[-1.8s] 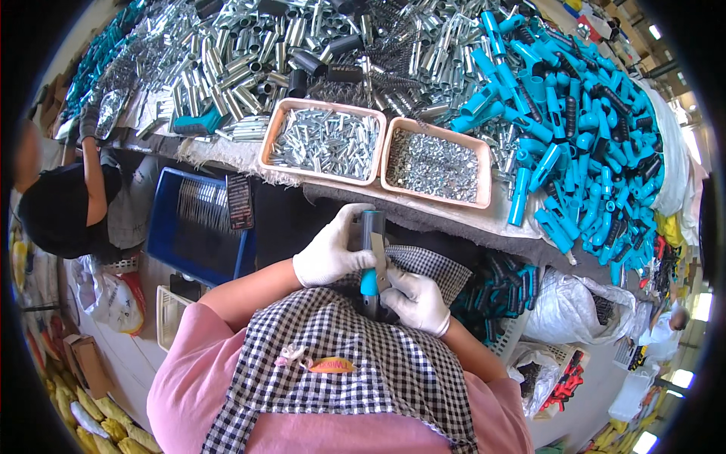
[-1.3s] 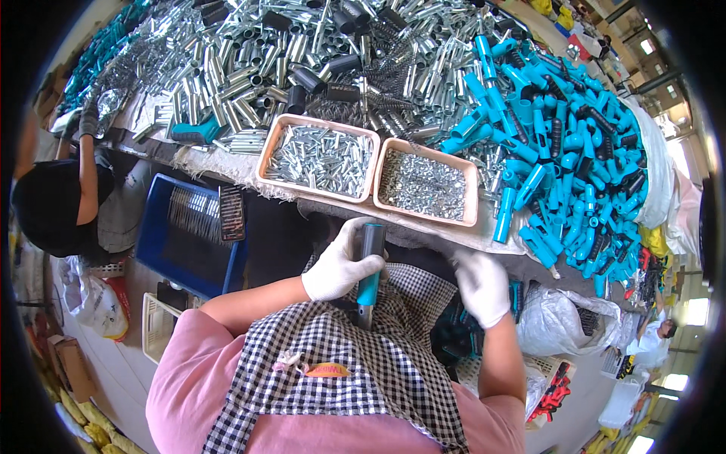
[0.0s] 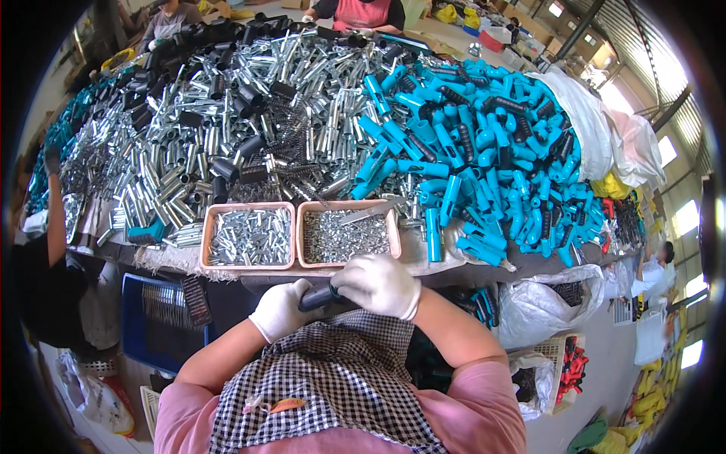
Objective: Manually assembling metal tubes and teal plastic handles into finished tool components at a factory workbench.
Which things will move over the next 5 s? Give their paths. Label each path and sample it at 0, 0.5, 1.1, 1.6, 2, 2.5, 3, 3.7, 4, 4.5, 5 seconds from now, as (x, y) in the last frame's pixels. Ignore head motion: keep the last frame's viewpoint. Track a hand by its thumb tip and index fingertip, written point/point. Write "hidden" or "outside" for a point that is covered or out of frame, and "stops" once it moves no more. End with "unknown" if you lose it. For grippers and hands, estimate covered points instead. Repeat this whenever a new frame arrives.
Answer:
metal tube assembly with teal and black sleeves: (312, 300) (321, 295) (302, 290) (309, 343) (298, 324) (289, 317) (261, 265) (281, 306) (289, 334) (290, 338) (286, 333)
dark coil spring: hidden (350, 278) (341, 279) hidden hidden hidden (318, 289) hidden hidden hidden hidden
teal pistol-grip handle: hidden hidden (455, 202) (370, 327) (360, 325) (351, 325) (364, 330) (359, 315) (361, 332) (359, 344) (346, 328)
left hand: (321, 315)/(308, 294) (335, 313)/(324, 286) (310, 299)/(298, 280) (308, 359)/(309, 341) (290, 332)/(295, 320) (285, 323)/(287, 308) (283, 280)/(282, 273) (278, 305)/(280, 292) (283, 330)/(285, 320) (287, 330)/(285, 319) (288, 333)/(284, 320)
right hand: (346, 286)/(341, 279) (429, 197)/(429, 181) (456, 186)/(441, 176) (371, 337)/(351, 329) (355, 333)/(339, 321) (346, 333)/(331, 308) (353, 303)/(331, 310) (373, 339)/(370, 279) (374, 313)/(361, 278) (370, 341)/(344, 305) (364, 334)/(334, 303)

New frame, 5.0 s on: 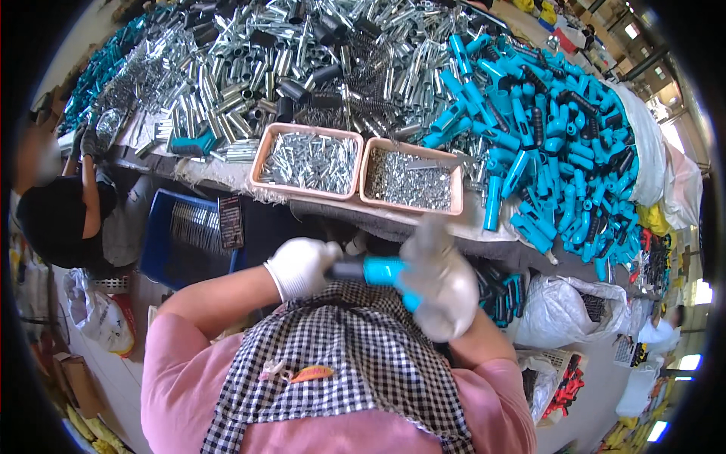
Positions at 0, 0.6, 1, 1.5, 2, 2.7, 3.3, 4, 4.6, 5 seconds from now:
metal tube assembly with teal and black sleeves: (327, 270) (326, 286) (364, 195) (344, 225) (337, 254) (324, 269) (320, 267) (321, 270) (332, 275) (325, 262)
teal pistol-grip handle: (397, 276) (408, 255) (380, 269) (300, 260) (285, 280) (252, 258) (250, 253) (250, 253) (251, 264) (252, 235)
small metal nozzle tip: hidden hidden hidden hidden (454, 208) (397, 266) (393, 269) (394, 276) (396, 278) (402, 277)
left hand: (329, 271)/(327, 257) (329, 306)/(326, 296) (331, 159)/(337, 106) (371, 220)/(368, 232) (372, 250)/(370, 253) (356, 284)/(350, 262) (355, 284)/(348, 262) (352, 288)/(344, 269) (356, 291)/(348, 276) (351, 282)/(345, 263)
right hand: (424, 283)/(400, 243) (388, 272)/(372, 251) (360, 276)/(385, 224) (473, 197)/(471, 186) (456, 216)/(458, 208) (389, 276)/(391, 240) (391, 280)/(399, 266) (383, 285)/(391, 268) (388, 290)/(398, 274) (390, 264)/(404, 290)

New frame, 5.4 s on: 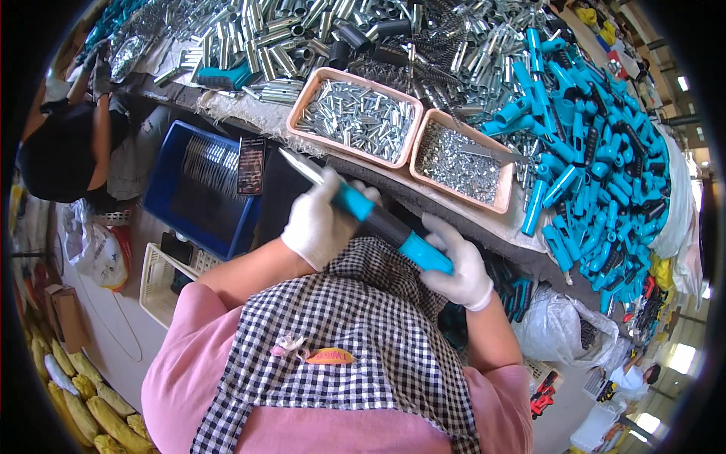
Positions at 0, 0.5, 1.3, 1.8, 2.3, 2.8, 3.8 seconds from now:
metal tube assembly with teal and black sleeves: (363, 210) (395, 226) hidden hidden hidden (394, 233) hidden
teal pistol-grip handle: (431, 258) (406, 240) hidden hidden hidden (408, 265) hidden
left hand: (328, 169)/(344, 177) (400, 226)/(407, 234) (392, 217)/(401, 218) (377, 229)/(372, 228) (364, 211)/(372, 215) (368, 168)/(384, 177) (420, 260)/(415, 259)
right hand: (423, 277)/(424, 223) (401, 235)/(396, 238) (386, 218)/(387, 220) (354, 203)/(354, 203) (364, 217)/(365, 208) (399, 273)/(405, 235) (454, 351)/(457, 352)

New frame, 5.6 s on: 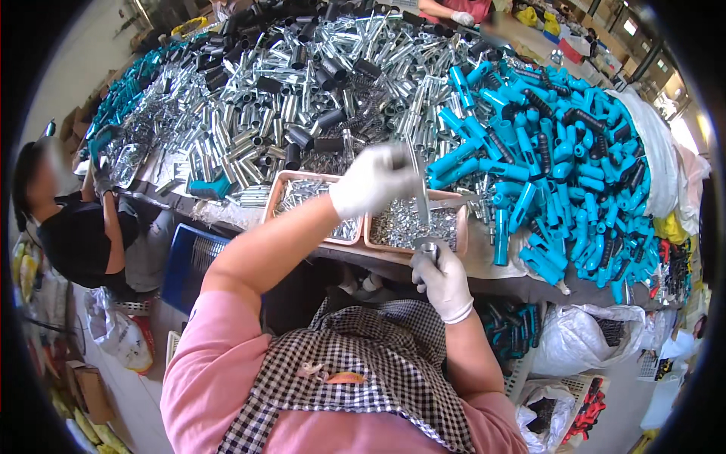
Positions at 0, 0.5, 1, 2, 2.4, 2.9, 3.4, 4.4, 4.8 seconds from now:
slotted metal tube: (427, 252) (411, 281) (426, 272) (431, 230) (425, 184) (430, 185) (424, 193) (354, 313) (340, 315)
dark coil spring: hidden hidden hidden hidden (380, 164) (398, 181) (375, 166) hidden hidden
left hand: (421, 174)/(420, 173) (401, 177)/(409, 175) (356, 101)/(358, 106) (346, 125)/(348, 136) (380, 149)/(381, 161) (399, 185)/(392, 171) (378, 173)/(374, 156) (352, 326)/(348, 314) (338, 333)/(338, 317)
right hand: (418, 257)/(414, 250) (394, 294)/(397, 273) (435, 268)/(436, 254) (430, 249)/(434, 230) (415, 194)/(415, 187) (412, 201)/(418, 192) (417, 208)/(425, 196) (365, 319)/(343, 289) (331, 324)/(328, 293)

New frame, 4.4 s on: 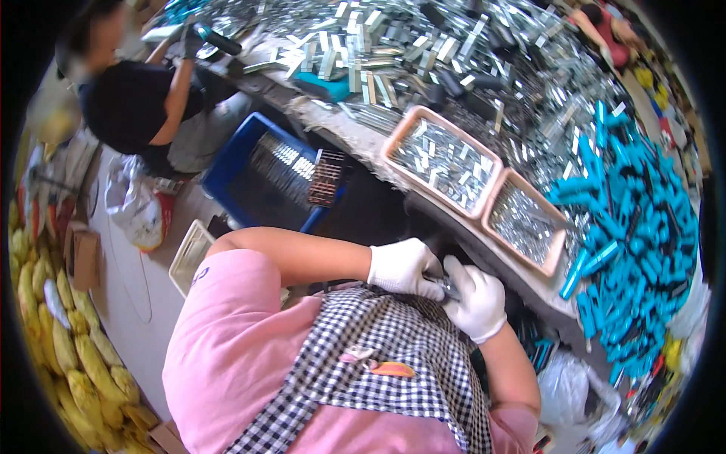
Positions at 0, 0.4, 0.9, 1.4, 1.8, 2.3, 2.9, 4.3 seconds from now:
slotted metal tube: (442, 286) (425, 280) (423, 255) (427, 248) (436, 256) (446, 257) (455, 277) (484, 303)
thin metal rod: hidden hidden hidden hidden hidden hidden (407, 223) (467, 263)
left hand: (436, 298)/(431, 282) (414, 298)/(416, 279) (296, 164)/(289, 162) (298, 173)/(294, 167) (300, 172)/(291, 167) (280, 169)/(283, 171) (407, 189)/(404, 186) (467, 235)/(467, 249)
right hand: (449, 296)/(447, 259) (413, 286)/(424, 253) (429, 273)/(433, 257) (425, 264)/(437, 250) (432, 270)/(446, 255) (439, 273)/(454, 257) (450, 292)/(463, 281) (480, 314)/(493, 306)

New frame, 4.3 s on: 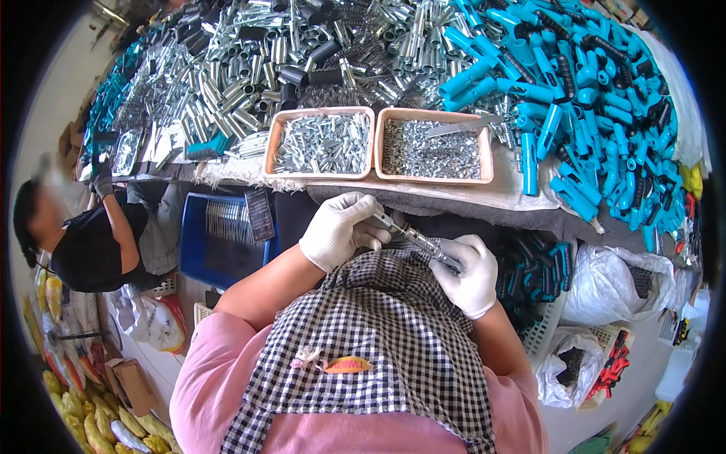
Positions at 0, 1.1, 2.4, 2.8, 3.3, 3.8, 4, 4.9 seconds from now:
slotted metal tube: (432, 249) (444, 240) (483, 236) (426, 256) (409, 254) (394, 208) (393, 211) hidden
thin metal rod: (386, 220) (418, 221) hidden hidden hidden hidden hidden hidden
slotted teal plastic sleeve: (529, 163) (529, 163) (442, 151) (384, 244) (365, 249) (391, 207) (393, 209) (405, 240)
left hand: (368, 195)/(379, 207) (416, 211)/(415, 221) (412, 161)/(436, 133) (361, 257)/(376, 227) (349, 265)/(357, 235) (344, 176)/(358, 159) (344, 160)/(356, 151) (385, 242)/(381, 233)
right hand: (435, 262)/(443, 247) (442, 257)/(454, 239) (478, 255)/(493, 241) (411, 270)/(420, 245) (390, 275)/(393, 246) (393, 235)/(402, 221) (397, 233)/(407, 219) (394, 255)/(407, 234)

